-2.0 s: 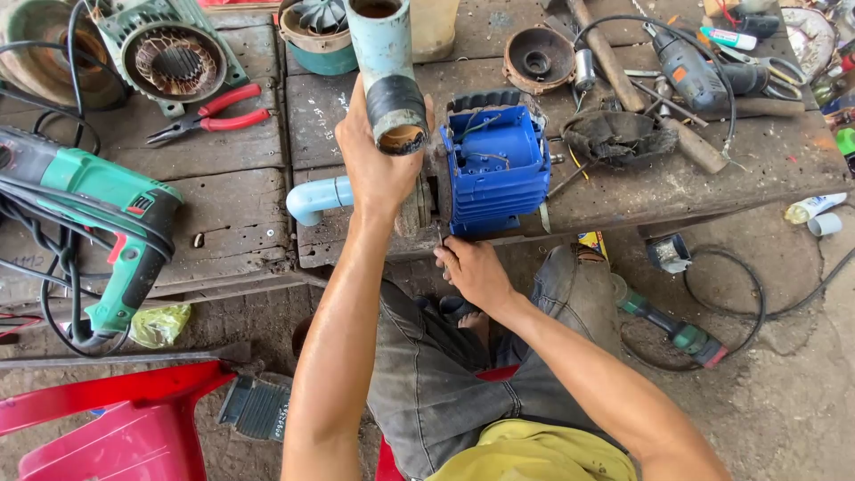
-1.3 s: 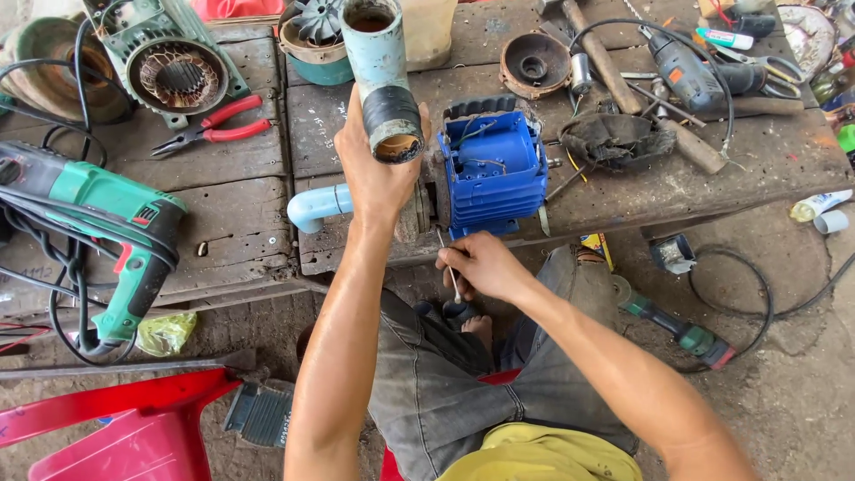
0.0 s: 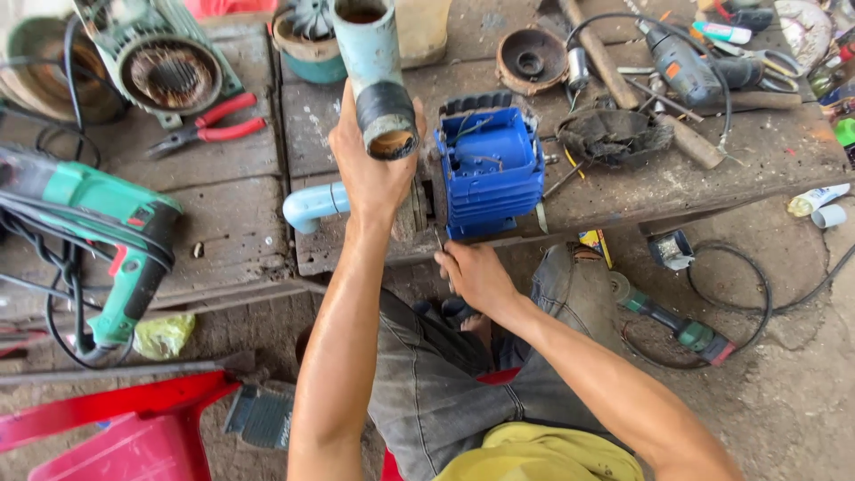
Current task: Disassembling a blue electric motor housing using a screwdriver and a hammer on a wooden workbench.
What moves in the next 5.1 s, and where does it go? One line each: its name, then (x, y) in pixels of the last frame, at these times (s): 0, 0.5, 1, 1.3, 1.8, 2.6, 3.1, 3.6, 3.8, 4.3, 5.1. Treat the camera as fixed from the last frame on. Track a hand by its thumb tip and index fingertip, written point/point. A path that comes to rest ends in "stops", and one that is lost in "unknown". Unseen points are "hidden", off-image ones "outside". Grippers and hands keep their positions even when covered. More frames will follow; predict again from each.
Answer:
small silver wrench: (442, 251) (454, 264) (444, 247) (441, 248) (449, 245) (455, 245) (448, 250) (491, 130) (452, 75) (407, 103) (427, 59)
left hand: (421, 100)/(392, 91) (424, 108)/(391, 93) (418, 104)/(391, 99) (419, 103)/(387, 82) (417, 114)/(389, 102) (429, 125)/(389, 114) (425, 121)/(392, 95) (419, 129)/(393, 102) (423, 129)/(404, 92) (406, 129)/(398, 101) (403, 136)/(368, 87)
right hand: (438, 254)/(446, 274) (439, 245)/(446, 273) (444, 255)/(458, 267) (438, 251)/(450, 258) (453, 249)/(471, 264) (456, 248)/(472, 263) (448, 259)/(460, 263) (492, 157)/(485, 145) (438, 94)/(428, 87) (388, 83)/(399, 105) (408, 78)/(433, 96)

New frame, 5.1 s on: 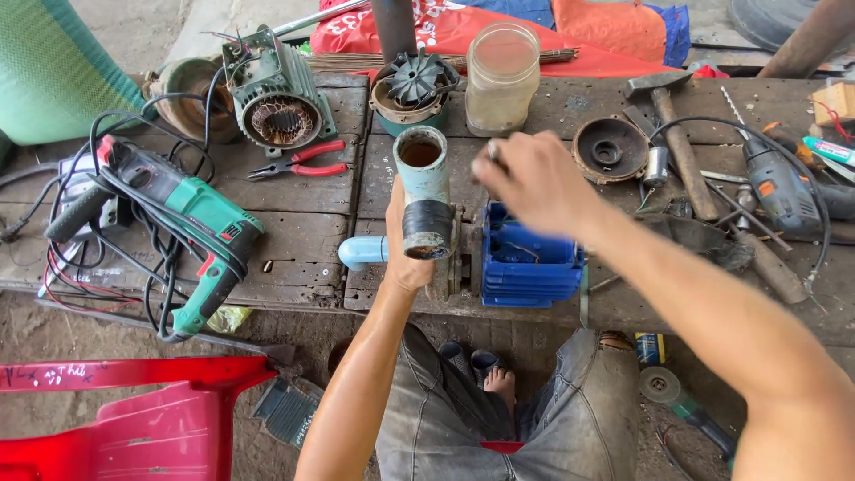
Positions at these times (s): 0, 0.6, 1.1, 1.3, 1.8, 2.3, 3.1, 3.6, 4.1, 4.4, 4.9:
small silver wrench: (492, 155) (471, 183) (484, 165) (472, 187) (470, 270) (470, 185) (470, 266) (471, 184) (467, 191) (469, 183) (471, 179)
left hand: (454, 221)/(433, 171) (458, 220)/(437, 172) (456, 223)/(436, 178) (455, 213)/(434, 180) (452, 209)/(435, 190) (460, 214)/(435, 166) (453, 208)/(432, 172) (462, 211)/(440, 191) (459, 210)/(439, 190) (456, 212)/(437, 183) (459, 207)/(442, 175)
right hand: (470, 172)/(492, 185) (455, 176)/(468, 193) (468, 172)/(482, 197) (459, 163)/(465, 190) (458, 289)/(473, 284) (456, 169)/(468, 191) (454, 274)/(470, 269) (452, 163)/(469, 189) (451, 178)/(461, 194) (454, 174)/(466, 195) (459, 187)/(478, 204)

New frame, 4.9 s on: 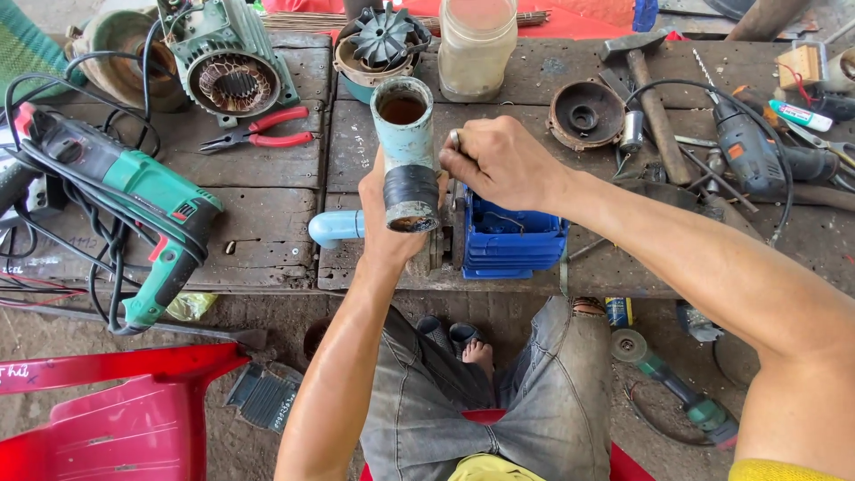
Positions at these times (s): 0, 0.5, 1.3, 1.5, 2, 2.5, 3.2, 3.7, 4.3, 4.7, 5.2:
blue motor water pump with pipes: (461, 230) (463, 236) (447, 208) (470, 206) (541, 208) (504, 212) (489, 217) (470, 222) (459, 221) stops
small silver wrench: (454, 144) (456, 178) (587, 246) (556, 330) (423, 367) (544, 261) (514, 281) (493, 280) (488, 263) (499, 287) (503, 304)
left hand: (443, 175)/(423, 140) (439, 178)/(422, 148) (415, 129)/(384, 122) (463, 120)/(448, 103) (561, 138)/(552, 101) (485, 256)/(473, 169) (439, 254)/(467, 176) (481, 316)/(478, 299) (488, 275)/(485, 260) (490, 273)/(478, 264) (493, 272)/(490, 273)
right hand: (441, 153)/(461, 171) (441, 181)/(461, 191) (579, 246)/(581, 267) (547, 333)/(537, 328) (422, 365)/(408, 363) (545, 269)/(541, 260) (510, 287)/(518, 291) (494, 284)/(498, 291) (495, 276)/(497, 276) (504, 291)/(498, 288) (503, 309)/(503, 305)

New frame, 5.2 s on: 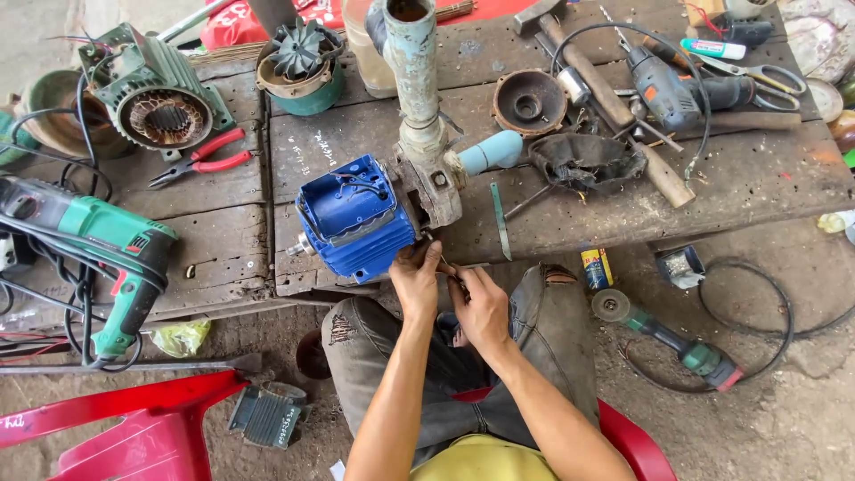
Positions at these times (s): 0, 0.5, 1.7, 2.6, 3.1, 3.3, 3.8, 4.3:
small silver wrench: (449, 270) (448, 262) (431, 249) (442, 266) (446, 262) (440, 245) (443, 264) (440, 256)
right hand: (450, 276)/(449, 271) (449, 273)/(452, 278) (438, 253)/(444, 257) (447, 271)/(452, 282) (454, 273)/(458, 278) (452, 263)/(461, 265) (447, 271)/(456, 280) (445, 266)/(457, 279)

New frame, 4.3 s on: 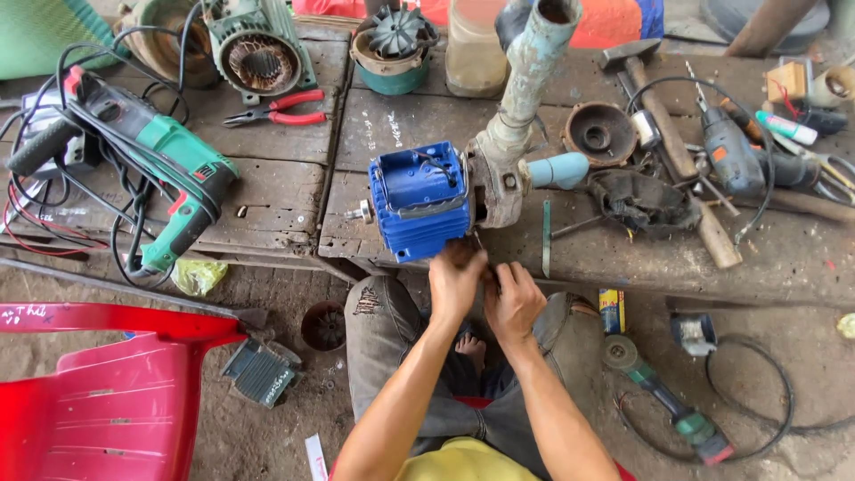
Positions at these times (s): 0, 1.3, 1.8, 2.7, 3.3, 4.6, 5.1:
blue motor water pump with pipes: (464, 194) (467, 192) (453, 198) (449, 207) stops
small silver wrench: (484, 257) (479, 257) (464, 271) (452, 284) (445, 277) (468, 272) (448, 273)
left hand: (483, 253)/(477, 248) (464, 209)/(462, 144) (442, 212)/(455, 152) (433, 227)/(446, 164) (434, 229)/(439, 167) stops
right hand: (486, 266)/(494, 282) (482, 272)/(489, 277) (468, 282)/(460, 285) (461, 290)/(447, 283) (452, 288)/(442, 281) (480, 283)/(472, 306) (456, 283)/(439, 294)

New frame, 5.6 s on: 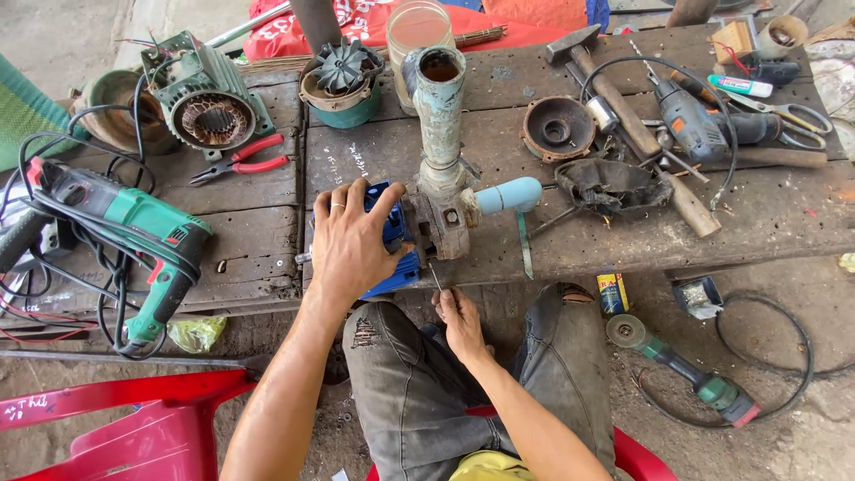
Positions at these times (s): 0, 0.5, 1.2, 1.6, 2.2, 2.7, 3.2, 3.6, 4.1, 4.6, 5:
blue motor water pump with pipes: (415, 224) (416, 225) (416, 225) (414, 227) (414, 224) (417, 223) (418, 223) (413, 230) (411, 197) (403, 180) (417, 199)
small silver wrench: (437, 282) (443, 283) (442, 284) (435, 282) (441, 280) (442, 282) (444, 282) (548, 189) outside outside (435, 71)
left hand: (408, 250)/(401, 188) (411, 250)/(402, 188) (408, 250)/(399, 188) (408, 250)/(401, 188) (410, 251)/(399, 189) (412, 249)/(402, 189) (408, 250)/(401, 176) (398, 206)/(369, 194) (435, 162)/(417, 174) (464, 145)/(441, 151) (470, 137)/(439, 150)
right hand: (447, 291)/(433, 306) (455, 295)/(446, 316) (453, 290)/(443, 310) (446, 287)/(434, 307) (450, 291)/(445, 316) (451, 294)/(449, 324) (455, 304)/(458, 336) (525, 232)/(499, 242) outside/(426, 20) outside/(368, 23) (452, 74)/(468, 92)

